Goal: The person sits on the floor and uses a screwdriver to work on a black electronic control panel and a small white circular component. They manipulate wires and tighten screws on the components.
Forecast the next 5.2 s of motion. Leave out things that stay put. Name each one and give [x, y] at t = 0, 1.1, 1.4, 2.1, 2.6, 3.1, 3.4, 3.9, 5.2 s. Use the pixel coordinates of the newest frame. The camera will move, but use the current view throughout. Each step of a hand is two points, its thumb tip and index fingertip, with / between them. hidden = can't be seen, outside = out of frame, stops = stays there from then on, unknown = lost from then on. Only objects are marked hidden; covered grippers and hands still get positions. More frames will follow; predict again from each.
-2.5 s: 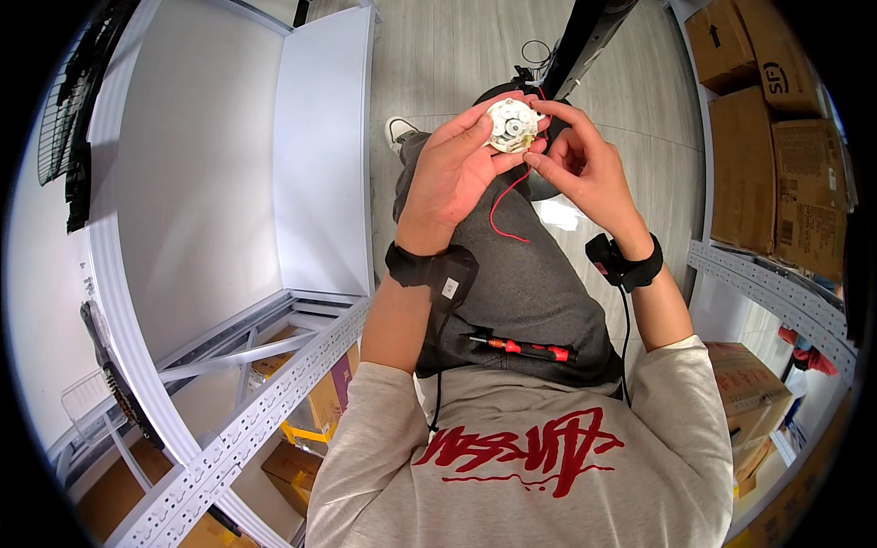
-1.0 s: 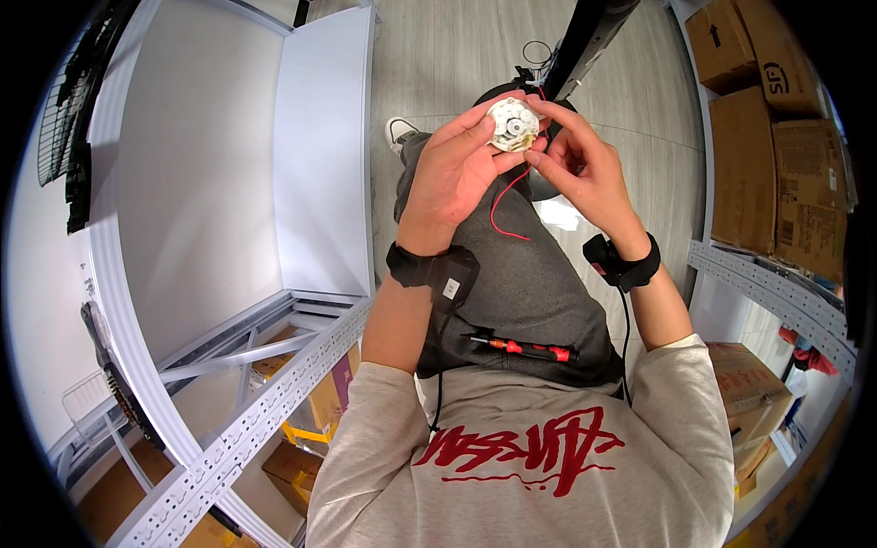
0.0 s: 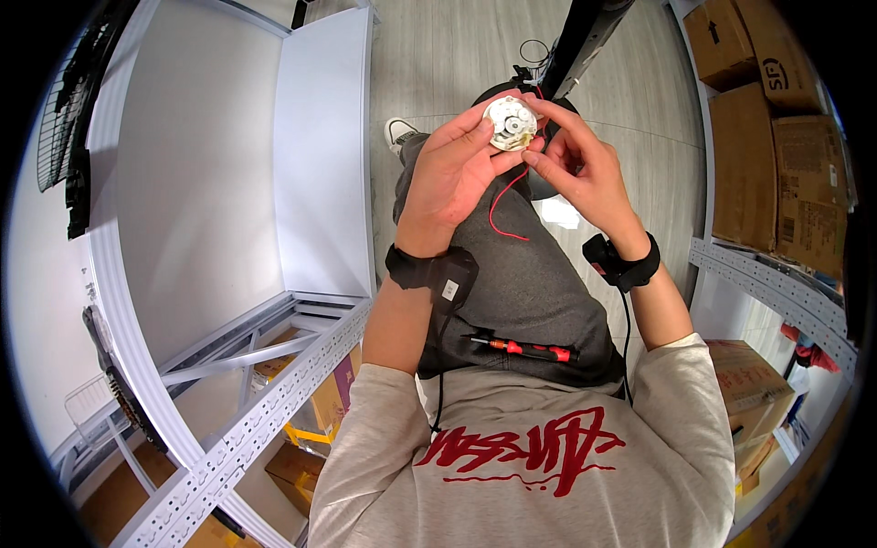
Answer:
left hand: [486, 116]/[515, 97] [487, 116]/[518, 99] [487, 117]/[518, 97] [483, 116]/[516, 96] [481, 113]/[516, 96] [482, 115]/[515, 95] [484, 118]/[517, 97] [483, 118]/[516, 98] [497, 137]/[518, 98]

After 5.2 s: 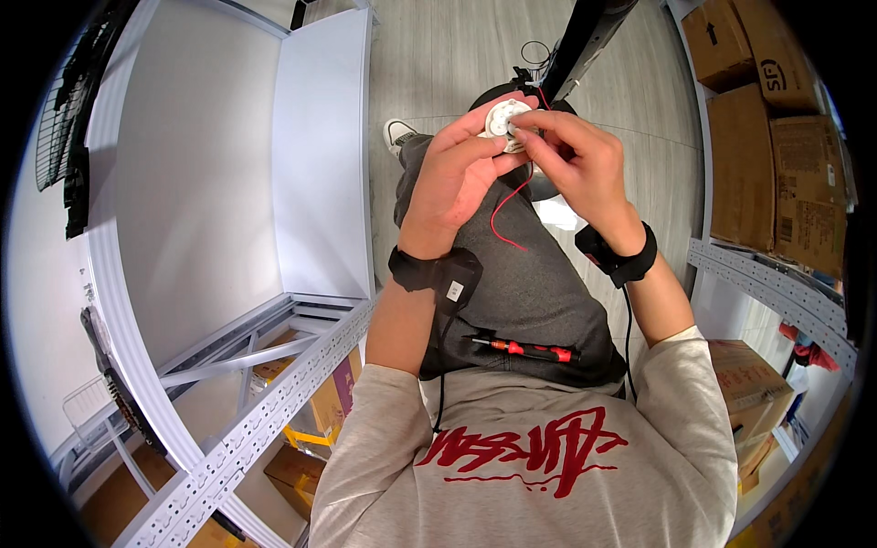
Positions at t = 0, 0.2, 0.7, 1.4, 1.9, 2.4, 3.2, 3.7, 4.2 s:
small white plastic gear: hidden hidden [515, 126] [516, 127] [520, 127] [560, 135] hidden hidden hidden
left hand: [500, 137]/[520, 99] [500, 137]/[520, 99] [497, 136]/[517, 101] [497, 132]/[519, 100] [494, 130]/[518, 99] [473, 108]/[514, 95] [479, 113]/[511, 93] stops
right hand: [527, 136]/[522, 119] [527, 136]/[523, 119] [520, 139]/[530, 120] [520, 141]/[542, 129] [528, 137]/[538, 116] [563, 138]/[557, 131] [522, 199]/[522, 193] [492, 231]/[489, 225] [501, 223]/[494, 218]

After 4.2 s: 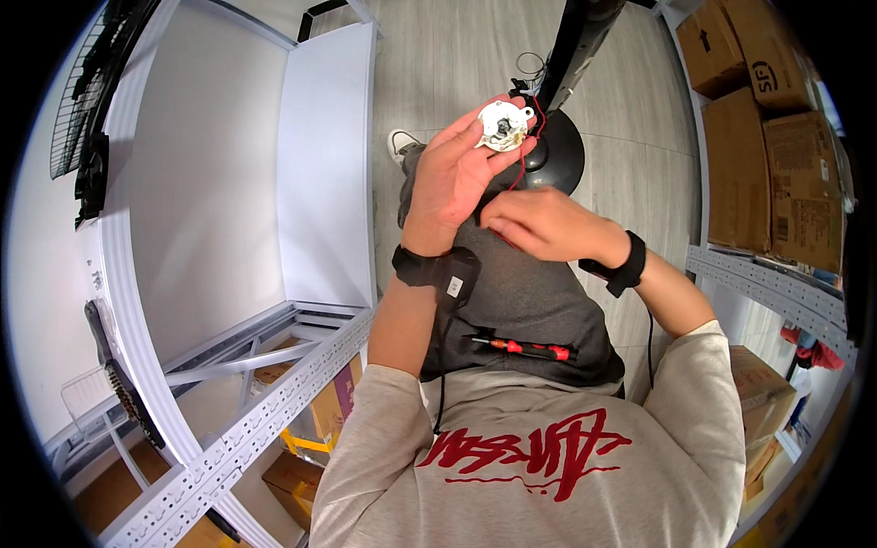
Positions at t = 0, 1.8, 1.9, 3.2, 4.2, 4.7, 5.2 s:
right hand: [498, 223]/[491, 218] [545, 127]/[533, 104] stops

